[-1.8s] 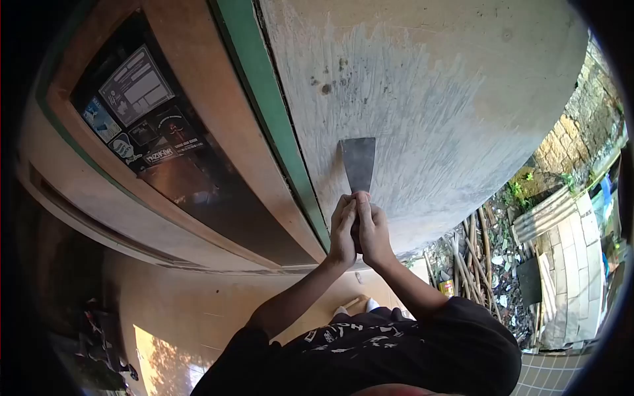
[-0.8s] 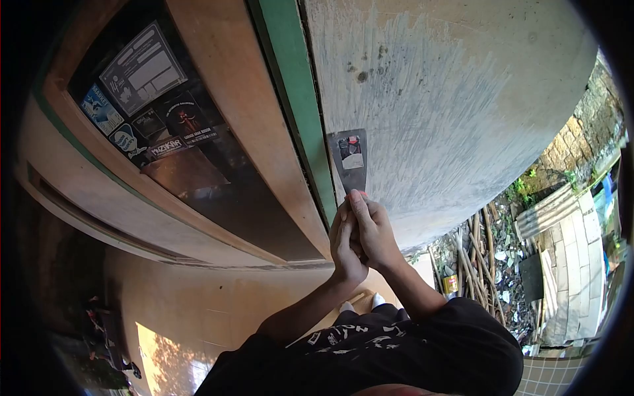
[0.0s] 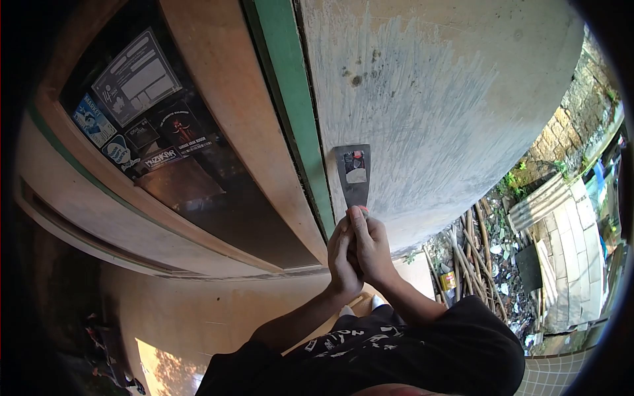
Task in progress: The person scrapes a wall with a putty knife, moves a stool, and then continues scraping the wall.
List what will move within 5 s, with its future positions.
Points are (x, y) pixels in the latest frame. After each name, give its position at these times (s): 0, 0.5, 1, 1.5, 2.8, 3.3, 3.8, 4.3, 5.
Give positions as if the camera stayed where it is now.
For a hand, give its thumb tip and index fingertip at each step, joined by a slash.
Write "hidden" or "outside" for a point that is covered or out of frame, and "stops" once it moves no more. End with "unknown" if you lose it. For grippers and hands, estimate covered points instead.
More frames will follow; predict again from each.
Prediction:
putty knife with red and black handle: (356, 191) (355, 165) (392, 230) (439, 226) (485, 170) (471, 170) (472, 170) (484, 169) (476, 166)
left hand: (340, 225)/(357, 210) (345, 209)/(359, 192) (355, 259)/(356, 260) (408, 231)/(401, 230) (473, 177)/(475, 169) (466, 172)/(467, 166) (462, 173)/(468, 165) (469, 169)/(471, 162) (464, 173)/(467, 166)
right hand: (355, 206)/(344, 226) (356, 189)/(347, 217) (406, 243)/(399, 253) (450, 243)/(446, 251) (489, 202)/(503, 187) (501, 201)/(491, 213) (498, 200)/(490, 214) (494, 198)/(501, 186) (489, 190)/(487, 181)

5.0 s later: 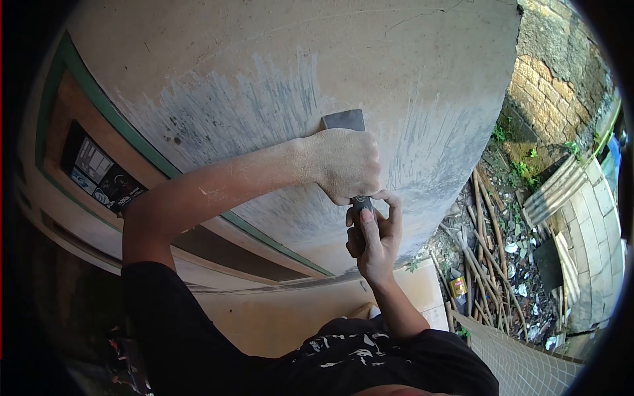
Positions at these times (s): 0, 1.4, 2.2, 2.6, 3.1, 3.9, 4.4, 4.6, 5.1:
putty knife with red and black handle: (355, 178) (352, 173) (349, 169) (350, 161) (343, 149) (334, 122) (332, 132) (333, 135) (334, 187)
left hand: (347, 189)/(350, 179) (346, 187)/(346, 171) (342, 187)/(340, 173) (347, 173)/(342, 166) (336, 171)/(334, 157) (332, 147)/(324, 135) (337, 157)/(329, 142) (340, 154)/(328, 142) (334, 210)/(336, 201)
right hand: (367, 209)/(372, 195) (357, 214)/(346, 210) (352, 213)/(341, 209) (354, 204)/(343, 202) (350, 195)/(338, 195) (340, 168)/(328, 170) (344, 181)/(329, 182) (341, 186)/(329, 186) (336, 224)/(328, 221)

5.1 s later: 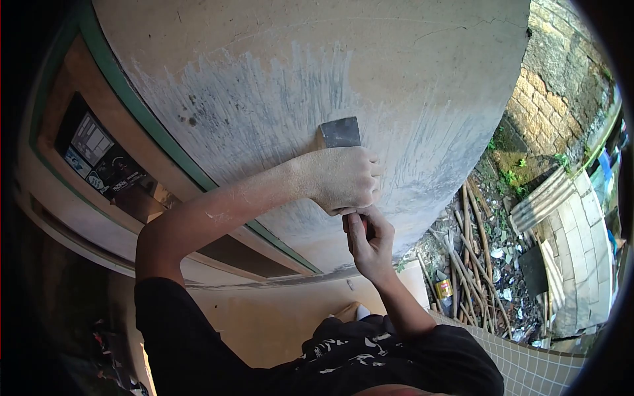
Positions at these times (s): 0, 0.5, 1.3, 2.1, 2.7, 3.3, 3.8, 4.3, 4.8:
putty knife with red and black handle: (350, 180) (334, 189) (327, 194) (327, 194) (330, 186) (330, 180) (334, 181) (335, 188) (335, 193)
left hand: (347, 203)/(350, 193) (329, 209)/(329, 197) (328, 215)/(321, 205) (323, 217)/(322, 203) (322, 214)/(324, 198) (321, 207)/(325, 192) (322, 211)/(329, 194) (325, 215)/(331, 198) (331, 216)/(332, 203)
right hand: (351, 216)/(343, 213) (334, 220)/(328, 220) (325, 225)/(321, 223) (324, 224)/(318, 223) (328, 220)/(319, 223) (326, 214)/(319, 211) (333, 218)/(325, 213) (332, 219)/(327, 220) (334, 229)/(327, 224)

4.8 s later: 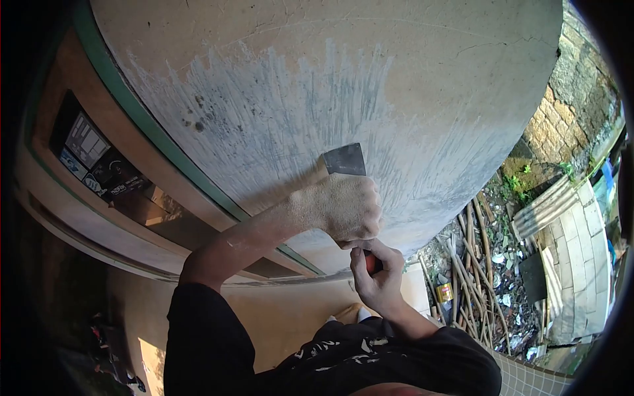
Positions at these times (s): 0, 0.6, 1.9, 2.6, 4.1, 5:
putty knife with red and black handle: (357, 210) (344, 181) (332, 183) (349, 193) (367, 186) (367, 211)
left hand: (350, 232)/(352, 219) (340, 210)/(340, 193) (331, 212)/(326, 197) (344, 216)/(344, 202) (354, 212)/(358, 197) (347, 234)/(356, 212)
right hand: (356, 249)/(348, 244) (345, 217)/(339, 221) (330, 227)/(320, 217) (347, 234)/(340, 230) (362, 220)/(353, 215) (364, 243)/(357, 246)

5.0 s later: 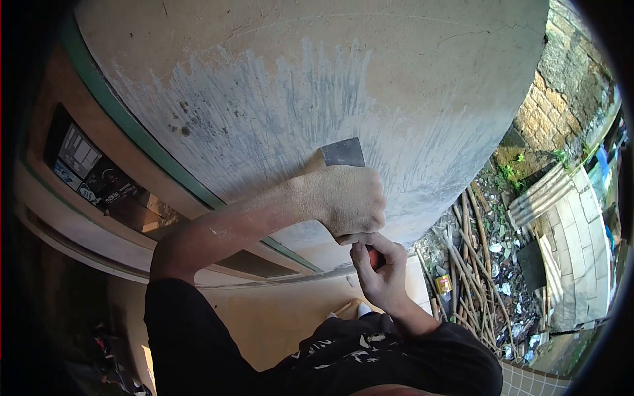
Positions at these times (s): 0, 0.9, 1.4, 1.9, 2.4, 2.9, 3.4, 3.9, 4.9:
putty knife with red and black handle: (356, 206) (364, 143) (369, 174) (369, 178) (392, 162) (404, 181) (385, 159) (387, 158) (383, 155)
left hand: (337, 230)/(344, 208) (340, 181)/(348, 155) (348, 197)/(357, 178) (351, 205)/(357, 188) (385, 187)/(385, 178) (399, 186)/(399, 175) (370, 160)/(379, 152) (372, 167)/(374, 152) (377, 173)/(374, 152)
right hand: (354, 238)/(346, 241) (360, 189)/(349, 187) (364, 216)/(355, 209) (369, 220)/(360, 217) (395, 219)/(391, 208) (417, 221)/(411, 196) (388, 216)/(416, 176) (390, 219)/(403, 175) (383, 205)/(398, 173)

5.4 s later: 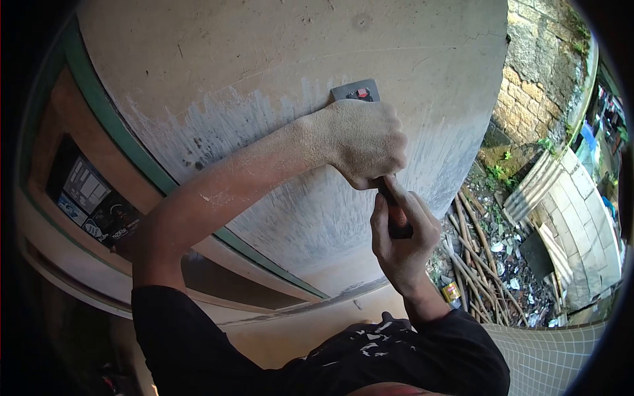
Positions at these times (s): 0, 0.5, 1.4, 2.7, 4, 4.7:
putty knife with red and black handle: (377, 156) (380, 158) (385, 159) (363, 291) (259, 215) (216, 219)
left hand: (369, 175)/(361, 157) (370, 169)/(363, 155) (373, 173)/(368, 157) (344, 288)/(347, 282) (296, 292)/(307, 272) (232, 252)/(264, 264)
right hand: (380, 200)/(389, 169) (382, 199)/(392, 164) (391, 203)/(399, 171) (375, 301)/(376, 296) (245, 222)/(250, 225) (183, 169)/(208, 202)

